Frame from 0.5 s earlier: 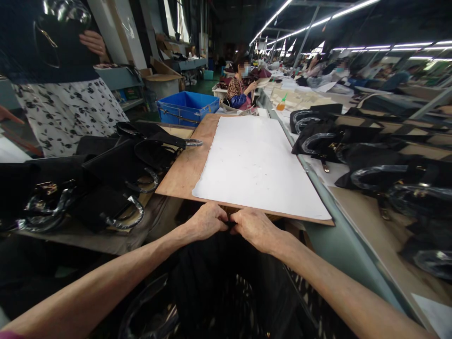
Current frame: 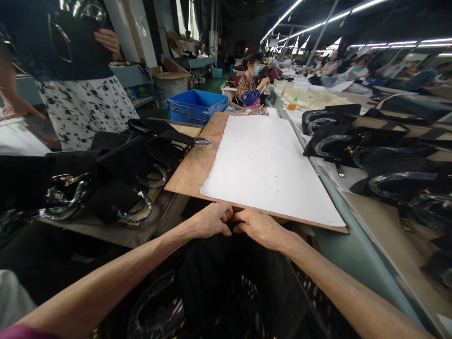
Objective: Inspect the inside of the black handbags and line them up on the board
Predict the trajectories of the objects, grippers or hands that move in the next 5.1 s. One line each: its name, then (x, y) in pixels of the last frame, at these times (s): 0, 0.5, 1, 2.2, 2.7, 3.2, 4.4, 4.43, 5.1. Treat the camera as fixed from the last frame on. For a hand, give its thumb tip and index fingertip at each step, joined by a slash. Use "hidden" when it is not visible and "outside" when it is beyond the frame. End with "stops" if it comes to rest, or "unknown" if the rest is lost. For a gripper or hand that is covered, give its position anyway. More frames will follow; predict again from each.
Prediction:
black handbag with wrapped handles: (230, 273) (230, 265) (236, 257) (244, 253) (249, 261) (250, 262) (247, 255) (248, 255) (253, 260)
left hand: (230, 234)/(230, 225) (218, 238)/(219, 240) (208, 251)/(215, 225) (235, 223)/(241, 223) (238, 233)/(241, 238) (248, 230)/(253, 231) (240, 221)/(241, 224) (240, 221)/(241, 224) (247, 230)/(251, 223)
right hand: (235, 230)/(232, 231) (231, 227)/(233, 232) (244, 225)/(241, 225) (262, 238)/(261, 240) (259, 237)/(257, 239) (257, 234)/(254, 236) (258, 229)/(259, 237) (258, 229)/(260, 238) (262, 238)/(260, 240)

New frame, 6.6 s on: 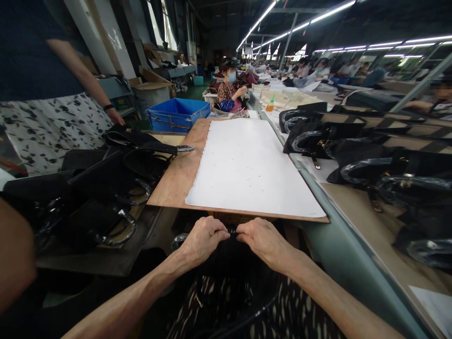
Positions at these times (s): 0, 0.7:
left hand: (228, 234)/(230, 240) (212, 235)/(215, 239)
right hand: (238, 237)/(240, 246) (229, 234)/(233, 246)

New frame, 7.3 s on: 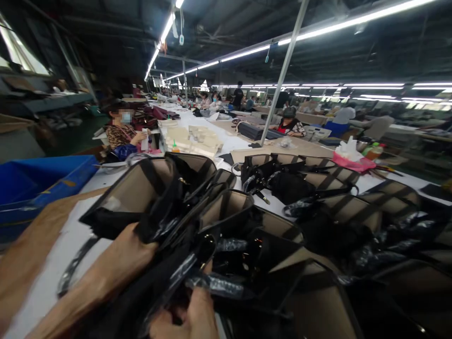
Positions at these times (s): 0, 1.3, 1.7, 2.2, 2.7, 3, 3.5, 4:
bunch of black handbags: (162, 207) hidden (93, 317) stops
black handbag with beige lining: (258, 259) outside outside outside outside stops
black handbag with gold clasp: (212, 235) outside outside outside outside outside outside hidden

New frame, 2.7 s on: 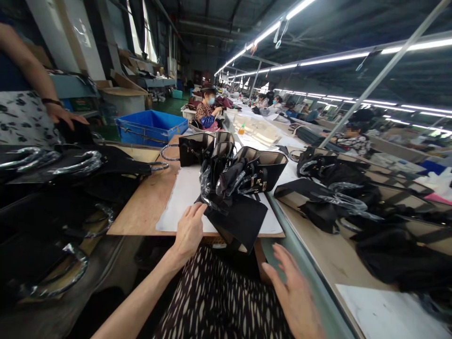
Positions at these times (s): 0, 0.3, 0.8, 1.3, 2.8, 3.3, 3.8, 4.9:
black handbag with gold clasp: (237, 219) (237, 219) (240, 212) (304, 266) (258, 287) (233, 302) (221, 291) (223, 279)
left hand: (200, 219)/(209, 206) (201, 212)/(214, 203) (230, 199)/(240, 195) (226, 202)/(233, 192) (245, 338)/(246, 304) outside/(220, 313) (196, 337)/(195, 303) (195, 256)/(198, 244)
right hand: (271, 262)/(277, 244) (238, 239)/(236, 219) (243, 216)/(237, 213) (302, 222)/(302, 227) (249, 257)/(249, 248) (223, 293)/(216, 293) (261, 338)/(259, 338) (245, 265)/(235, 260)

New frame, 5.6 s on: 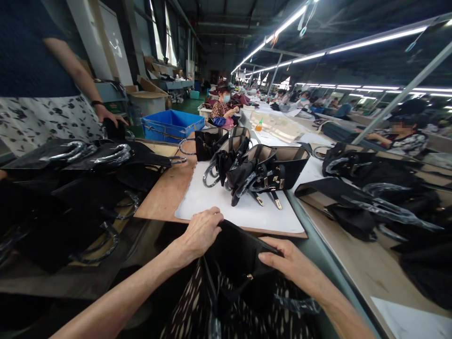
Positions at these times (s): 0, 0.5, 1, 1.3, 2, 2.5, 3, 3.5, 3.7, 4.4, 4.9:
black handbag with gold clasp: (238, 264) (240, 264) (241, 264) (238, 265) (232, 261) (234, 261) (230, 263) (227, 263) (227, 263) (230, 264) (231, 269)
left hand: (217, 228)/(222, 227) (220, 227)/(225, 227) (222, 236)/(220, 241) (220, 232)/(219, 235) (219, 229)/(218, 233) (220, 230)/(219, 234) (221, 230)/(220, 235) (221, 229)/(220, 233) (220, 229)/(219, 232) (224, 235)/(228, 221) (224, 230)/(231, 230)
right hand: (262, 257)/(256, 259) (263, 256)/(260, 259) (265, 255)/(258, 254) (263, 253)/(252, 247) (258, 246)/(255, 235) (257, 239)/(255, 244) (249, 237)/(247, 236) (242, 233)/(241, 235) (239, 232)/(239, 235) (243, 231)/(243, 235) (246, 237)/(245, 238)

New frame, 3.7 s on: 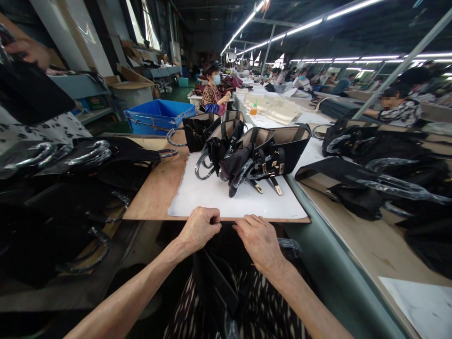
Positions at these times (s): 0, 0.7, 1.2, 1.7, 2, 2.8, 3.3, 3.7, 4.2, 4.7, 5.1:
black handbag with gold clasp: (226, 262) (229, 263) (231, 268) (228, 267) (230, 266) (216, 274) (219, 284) (220, 285) (221, 286) (229, 277) (228, 276)
left hand: (216, 225)/(216, 229) (220, 232)/(224, 216) (221, 226)/(228, 226) (222, 227)/(231, 228) (221, 228)/(221, 217) (182, 267)/(194, 255) (193, 275)/(199, 258) (192, 254)/(200, 257) (192, 256)/(196, 267) (195, 247)/(215, 238) (211, 252)/(221, 229)
right hand: (238, 226)/(238, 229) (242, 225)/(242, 230) (246, 231)/(245, 232) (235, 227)/(235, 225) (236, 224)/(236, 230) (248, 229)/(254, 236) (252, 238)/(267, 247) (253, 238)/(267, 247) (252, 238)/(256, 246) (256, 240)/(254, 249) (255, 239)/(252, 247)

